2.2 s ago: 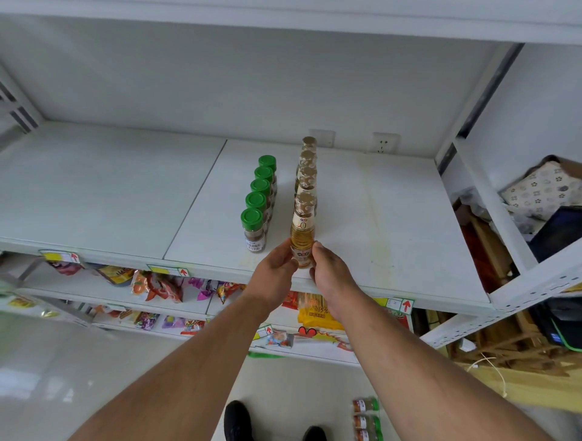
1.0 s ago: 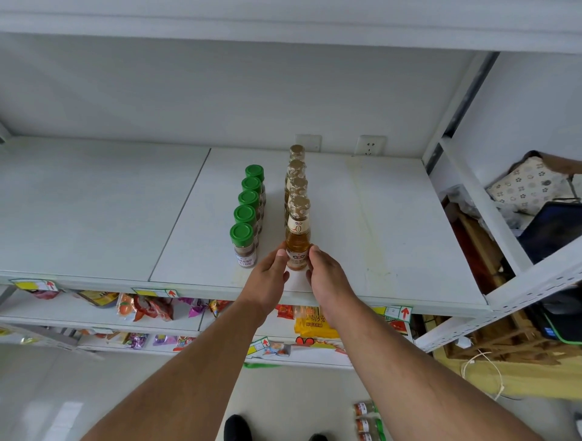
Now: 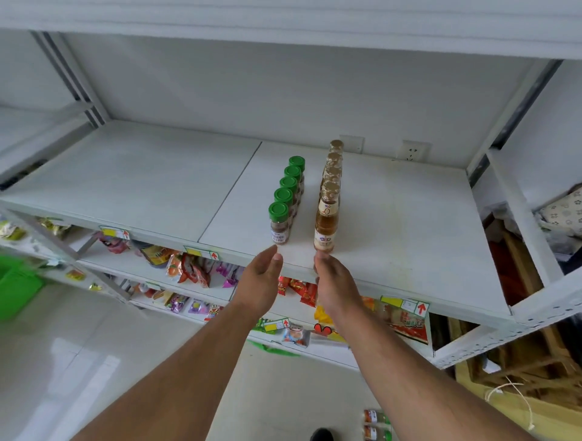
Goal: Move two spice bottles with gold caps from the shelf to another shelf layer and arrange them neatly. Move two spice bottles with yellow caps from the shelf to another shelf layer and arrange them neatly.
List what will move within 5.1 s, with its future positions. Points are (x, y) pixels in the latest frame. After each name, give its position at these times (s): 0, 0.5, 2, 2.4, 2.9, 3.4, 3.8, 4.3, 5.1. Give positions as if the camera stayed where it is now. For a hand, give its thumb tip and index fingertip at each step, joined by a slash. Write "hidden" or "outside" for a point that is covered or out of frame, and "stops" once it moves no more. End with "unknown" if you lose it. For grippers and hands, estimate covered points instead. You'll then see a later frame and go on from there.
left hand: (281, 252)/(277, 245) (116, 362)/(114, 340) unknown
right hand: (320, 250)/(308, 256) (132, 353)/(148, 321) unknown

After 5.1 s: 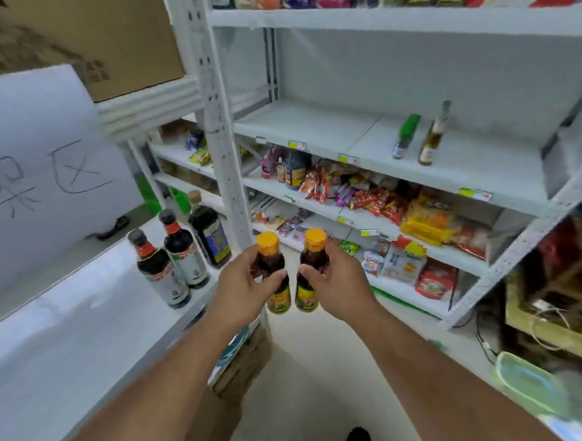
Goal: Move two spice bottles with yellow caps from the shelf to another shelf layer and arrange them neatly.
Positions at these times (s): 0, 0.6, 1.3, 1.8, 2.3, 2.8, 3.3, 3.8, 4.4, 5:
yellow-capped bottle of dark oil: (274, 274) (422, 196) (446, 142) (478, 129) (487, 123) (485, 124) (485, 120) (478, 126) (483, 118) (480, 115)
yellow-capped bottle of dark oil: (311, 271) (447, 215) (479, 168) (510, 153) stops
left hand: (284, 270)/(277, 258) (422, 203)/(418, 195) (448, 155)/(445, 150) (474, 145)/(470, 139) (479, 140)/(475, 135) (473, 143)/(472, 136) (471, 146)/(472, 134) (458, 154)/(455, 157) (464, 146)/(459, 151) (461, 144)/(454, 151)
right hand: (300, 262)/(310, 255) (441, 203)/(451, 200) (476, 156)/(484, 157) (508, 143)/(516, 144) (508, 145)/(516, 145) (507, 145)/(517, 142) (517, 133)/(528, 126) (470, 158)/(462, 162) (476, 150)/(470, 155) (472, 151)/(466, 155)

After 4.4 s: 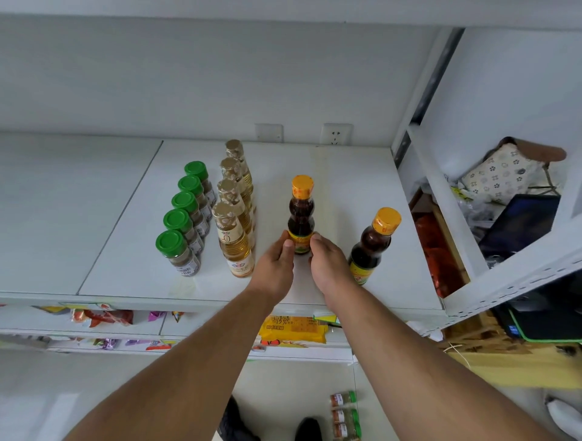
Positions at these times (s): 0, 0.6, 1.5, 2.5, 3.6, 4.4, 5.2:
yellow-capped bottle of dark oil: (301, 217) (294, 214) (292, 202) stops
yellow-capped bottle of dark oil: (369, 249) (369, 249) (369, 249) (334, 256) (291, 252) (293, 239) (293, 237)
left hand: (292, 238)/(290, 228) (287, 234)/(282, 226) (288, 245)/(280, 237) (318, 294)/(326, 262) (276, 301)/(285, 265) (281, 289)/(291, 250) (282, 287)/(280, 248)
right hand: (315, 234)/(309, 230) (309, 231)/(304, 227) (309, 239)/(310, 235) (348, 271)/(332, 270) (307, 276)/(296, 261) (309, 263)/(302, 247) (307, 261)/(302, 245)

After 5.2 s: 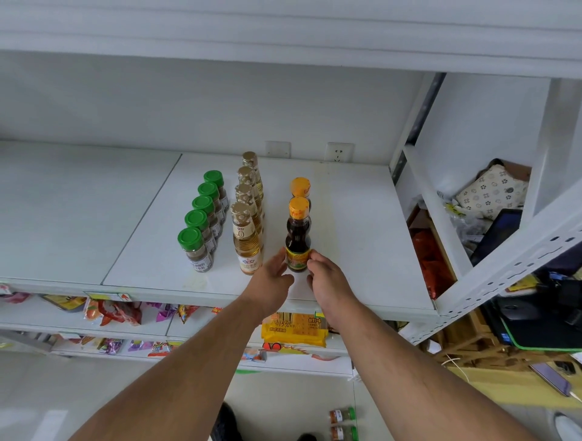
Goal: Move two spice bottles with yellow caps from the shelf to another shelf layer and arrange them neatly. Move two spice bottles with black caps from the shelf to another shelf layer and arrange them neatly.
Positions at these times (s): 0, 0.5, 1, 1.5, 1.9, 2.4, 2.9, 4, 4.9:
left hand: (287, 282)/(286, 248) (258, 301)/(245, 278) outside unknown
right hand: (311, 259)/(306, 246) (276, 287)/(281, 270) outside/(23, 427) unknown

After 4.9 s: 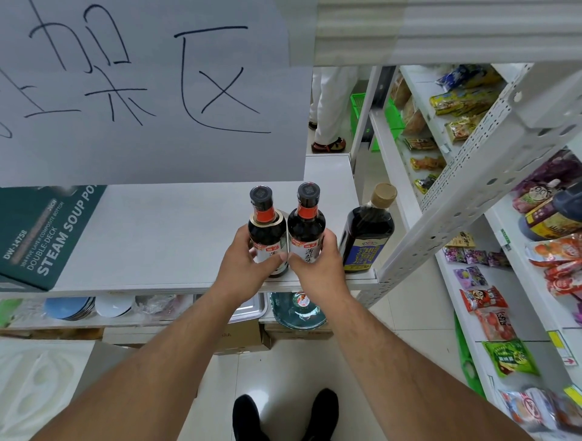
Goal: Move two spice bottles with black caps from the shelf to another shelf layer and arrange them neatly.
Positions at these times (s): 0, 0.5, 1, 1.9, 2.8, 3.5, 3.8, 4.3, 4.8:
black-capped soy sauce bottle with neck tag: (267, 234) (267, 235) (252, 242) outside hidden hidden hidden hidden hidden
black-capped soy sauce bottle: (306, 230) (306, 231) (298, 245) outside hidden hidden hidden hidden hidden
left hand: (285, 255)/(266, 227) (286, 253)/(269, 225) (269, 265)/(256, 233) outside unknown
right hand: (287, 255)/(310, 228) (286, 251)/(307, 228) (275, 264)/(299, 240) outside unknown

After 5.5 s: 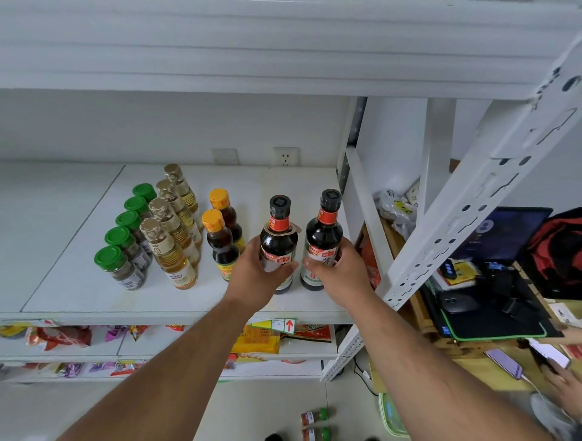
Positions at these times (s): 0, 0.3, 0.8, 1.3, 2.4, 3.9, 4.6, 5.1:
black-capped soy sauce bottle with neck tag: (278, 246) (279, 246) (278, 246) (278, 250) (274, 243) (275, 209) (276, 215) (276, 215)
black-capped soy sauce bottle: (322, 242) (321, 243) (322, 242) (322, 242) (322, 242) (322, 242) (321, 242) (305, 245)
left hand: (294, 265)/(278, 241) (296, 265)/(278, 241) (288, 279)/(273, 243) (266, 274)/(278, 259) (266, 285)/(271, 247) (271, 242)/(262, 228) (307, 255)/(306, 242) (291, 259)/(292, 242)
right hand: (304, 261)/(321, 239) (304, 263)/(321, 241) (314, 278)/(336, 257) (292, 277)/(294, 258) (283, 274)/(285, 250) (279, 246)/(291, 235) (335, 252)/(318, 255) (316, 259)/(299, 261)

